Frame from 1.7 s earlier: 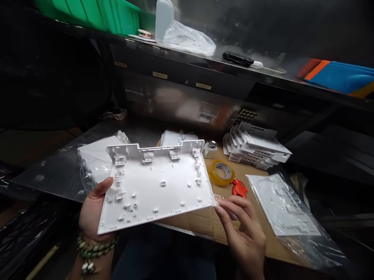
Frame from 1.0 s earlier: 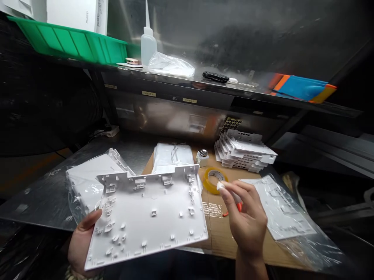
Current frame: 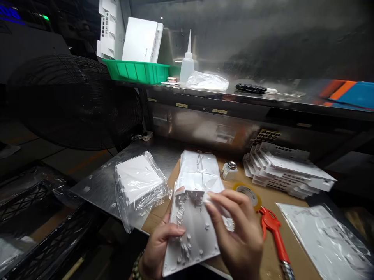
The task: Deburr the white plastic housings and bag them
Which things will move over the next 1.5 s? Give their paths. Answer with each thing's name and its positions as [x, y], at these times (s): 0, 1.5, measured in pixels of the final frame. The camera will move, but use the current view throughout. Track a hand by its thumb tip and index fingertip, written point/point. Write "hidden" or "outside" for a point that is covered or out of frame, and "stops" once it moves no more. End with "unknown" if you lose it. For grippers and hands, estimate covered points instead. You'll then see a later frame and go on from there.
white plastic housing: [190, 229] [202, 230]
left hand: [186, 229]/[182, 192] [159, 193]/[188, 189]
right hand: [213, 205]/[212, 196] [245, 194]/[247, 198]

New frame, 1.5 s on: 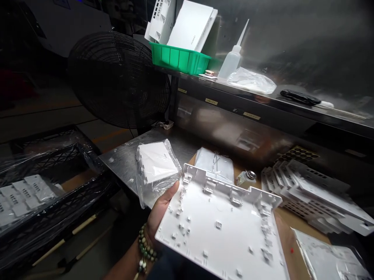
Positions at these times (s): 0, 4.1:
white plastic housing: [221, 229] outside
left hand: [182, 181]/[211, 186] [208, 197]/[209, 187]
right hand: [260, 208]/[260, 212] outside

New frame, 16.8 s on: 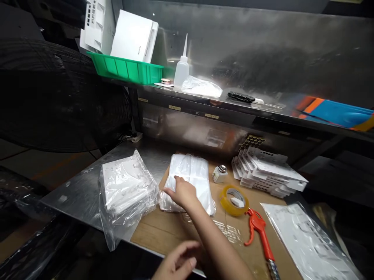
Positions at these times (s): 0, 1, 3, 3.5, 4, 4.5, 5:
white plastic housing: hidden hidden hidden [204, 238] [206, 240] [209, 239] [220, 241]
right hand: [170, 185]/[176, 178] [206, 211]/[208, 197] unknown

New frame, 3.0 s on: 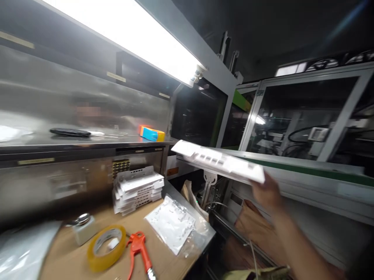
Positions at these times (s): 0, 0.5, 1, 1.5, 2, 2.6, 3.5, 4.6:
white plastic housing: [217, 162] hidden outside outside outside outside outside outside
right hand: [246, 173]/[245, 166] outside outside outside outside outside outside outside

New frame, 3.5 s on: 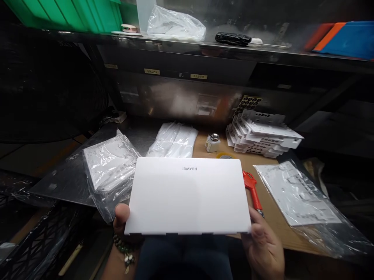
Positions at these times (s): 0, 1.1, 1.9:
white plastic housing: [188, 196] [180, 200] [188, 192]
left hand: [105, 203]/[147, 183] [104, 217]/[132, 185] [135, 186]/[158, 180]
right hand: [251, 223]/[239, 203] [244, 226]/[232, 206] [244, 214]/[233, 200]

